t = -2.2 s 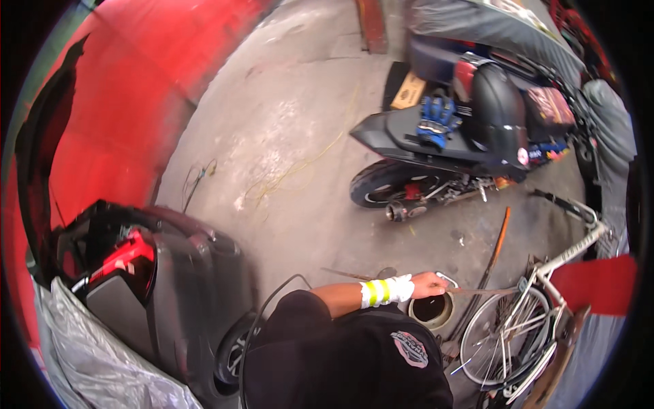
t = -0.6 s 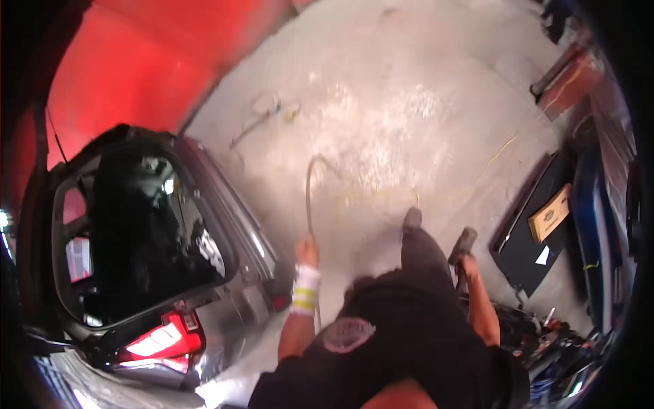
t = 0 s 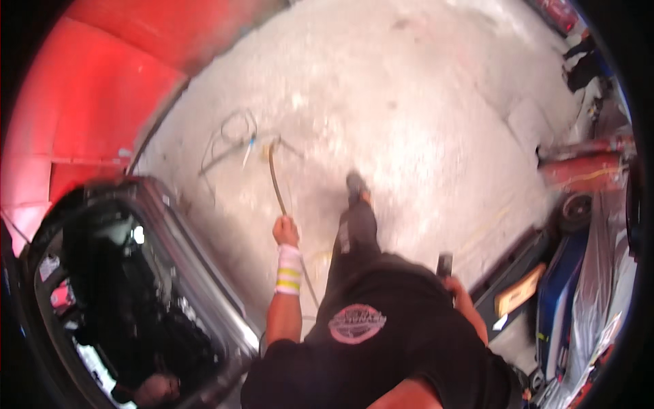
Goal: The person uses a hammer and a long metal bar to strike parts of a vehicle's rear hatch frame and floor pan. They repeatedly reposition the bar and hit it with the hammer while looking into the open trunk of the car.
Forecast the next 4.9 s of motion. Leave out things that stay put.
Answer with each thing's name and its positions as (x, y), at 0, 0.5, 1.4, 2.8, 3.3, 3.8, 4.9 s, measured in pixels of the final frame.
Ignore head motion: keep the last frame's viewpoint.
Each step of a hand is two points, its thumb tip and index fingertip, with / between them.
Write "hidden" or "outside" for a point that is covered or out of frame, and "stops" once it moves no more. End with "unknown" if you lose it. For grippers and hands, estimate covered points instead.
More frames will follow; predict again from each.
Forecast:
long curved metal bar: (279, 199) (286, 61) (268, 16) (285, 29) (285, 19) (283, 29) (288, 27)
short black-handled sledgehammer: (446, 270) (447, 159) outside outside outside outside outside
left hand: (296, 213)/(302, 218) (287, 71)/(291, 73) (272, 17)/(274, 17) (287, 29)/(290, 30) (290, 17)/(290, 21) (284, 30)/(288, 32) (293, 28)/(292, 31)
right hand: (451, 287)/(450, 288) (449, 175)/(450, 179) outside outside outside outside outside

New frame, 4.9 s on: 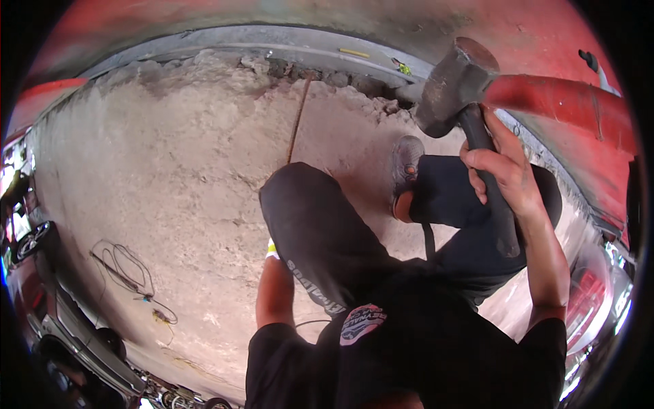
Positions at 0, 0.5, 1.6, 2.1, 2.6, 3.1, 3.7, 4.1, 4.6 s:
long curved metal bar: (292, 148) (298, 158) (285, 150) (287, 154) (292, 157) (290, 154) (292, 163) (295, 158) (296, 156)
short black-handled sledgehammer: (472, 125) (332, 97) (344, 130) (313, 87) (330, 100) (327, 91) (316, 102) (335, 84) (324, 98)
left hand: (293, 180)/(285, 179) (296, 176)/(290, 175) (283, 178)/(275, 163) (284, 178)/(275, 161) (290, 176)/(280, 161) (290, 170)/(279, 155) (294, 173)/(282, 156) (295, 173)/(283, 155) (296, 172)/(288, 154)
right hand: (474, 158)/(463, 110) (335, 117)/(334, 75) (345, 149)/(355, 120) (323, 114)/(326, 75) (332, 125)/(337, 95) (328, 118)/(331, 90) (323, 118)/(330, 101) (336, 107)/(342, 93) (335, 112)/(340, 99)

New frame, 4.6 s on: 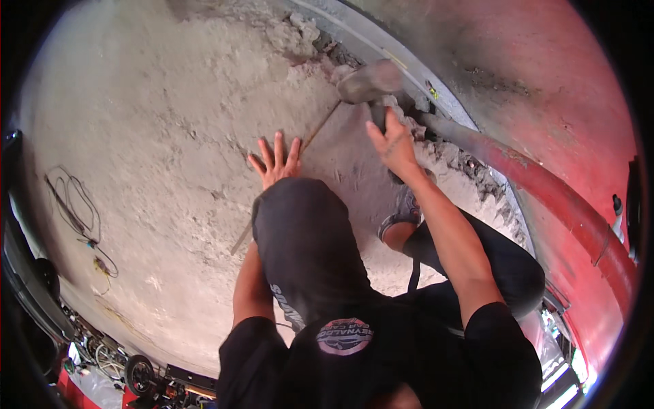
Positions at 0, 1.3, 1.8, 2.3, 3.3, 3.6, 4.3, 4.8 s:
long curved metal bar: (306, 146) (308, 143) (304, 148) (303, 145) (304, 131) (313, 130) (322, 141) (266, 128)
short black-handled sledgehammer: (376, 104) (382, 104) (362, 125) (348, 136) (377, 169) (383, 175) (396, 181) (396, 181)
left hand: (298, 163)/(298, 142) (299, 161)/(301, 139) (296, 161)/(298, 141) (295, 160)/(297, 139) (293, 146)/(290, 142) (301, 156)/(297, 161) (309, 155)/(308, 163) (259, 157)/(266, 171)
right hand: (382, 125)/(391, 113) (378, 120)/(388, 115) (364, 139)/(372, 128) (349, 148)/(361, 143) (362, 183)/(369, 177) (364, 186)/(367, 182) (345, 109)/(346, 115) (313, 110)/(309, 93)

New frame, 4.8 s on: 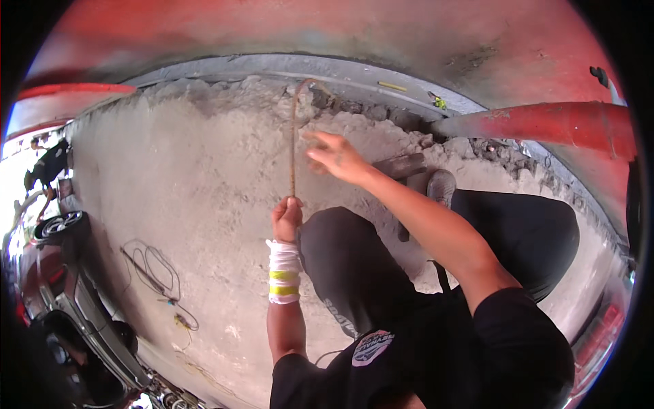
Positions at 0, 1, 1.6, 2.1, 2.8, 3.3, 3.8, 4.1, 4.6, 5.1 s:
long curved metal bar: (292, 174) (249, 215) (238, 190) (287, 188) (309, 252) outside outside outside outside outside
short black-handled sledgehammer: (402, 184) (402, 189) (402, 188) (400, 186) (428, 165) (583, 284) hidden hidden outside outside
left hand: (293, 196)/(301, 205) (258, 230)/(268, 234) (253, 223)/(265, 233) (278, 216)/(280, 226) (308, 304)/(319, 311) outside outside outside outside outside
right hand: (317, 151)/(313, 140) (397, 211)/(404, 204) (399, 208)/(403, 205) (392, 210)/(404, 207) (427, 166)/(434, 171) (543, 200)/(547, 199) (488, 291)/(493, 281) outside/(291, 408) (170, 383)/(168, 379) (157, 393)/(154, 390)

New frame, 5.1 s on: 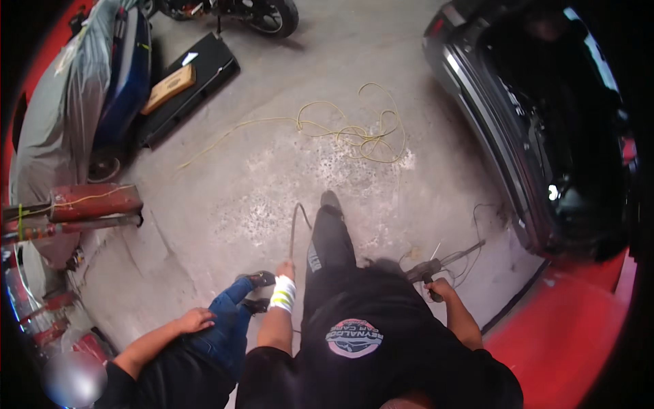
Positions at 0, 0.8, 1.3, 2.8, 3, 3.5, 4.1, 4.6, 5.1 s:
long curved metal bar: (291, 247) (303, 75) (310, 73) outside (373, 3) (455, 56) (512, 134) (547, 103) (560, 87)
short black-handled sledgehammer: (427, 278) outside outside outside outside hidden hidden hidden hidden
left hand: (292, 260)/(295, 266) (296, 83)/(297, 89) (315, 73)/(314, 74) outside outside (418, 26)/(409, 25) (505, 95)/(498, 96) (536, 83)/(530, 84) (546, 76)/(540, 78)
right hand: (426, 287)/(430, 289) (410, 78)/(414, 81) (340, 29)/(341, 31) (399, 41)/(407, 42) (403, 49)/(410, 51) (460, 137)/(454, 137) (483, 231)/(480, 229) (510, 100)/(506, 106) (514, 108)/(511, 108)

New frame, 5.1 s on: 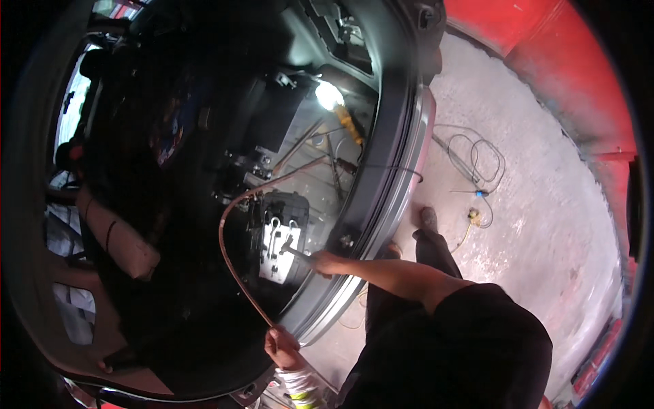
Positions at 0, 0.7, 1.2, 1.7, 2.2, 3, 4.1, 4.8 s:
long curved metal bar: (228, 261) (280, 115) (302, 91) (304, 80) (333, 65) (329, 52) (296, 53) (286, 69)
small metal hammer with black grip: (302, 257) (480, 180) (489, 168) (480, 160) (483, 148) (491, 159) (482, 81) (451, 10)
left hand: (271, 330)/(284, 332) (294, 146)/(305, 150) (316, 119)/(330, 124) (316, 109)/(324, 109) (344, 99)/(343, 97) (329, 74)/(334, 79) (293, 68)/(299, 76) (287, 72)/(291, 80)
right hand: (312, 267)/(316, 269) (496, 205)/(500, 205) (508, 193)/(512, 196) (501, 186)/(505, 189) (505, 168)/(509, 170) (512, 180)/(514, 184) (475, 105)/(478, 103) (449, 23)/(450, 18)

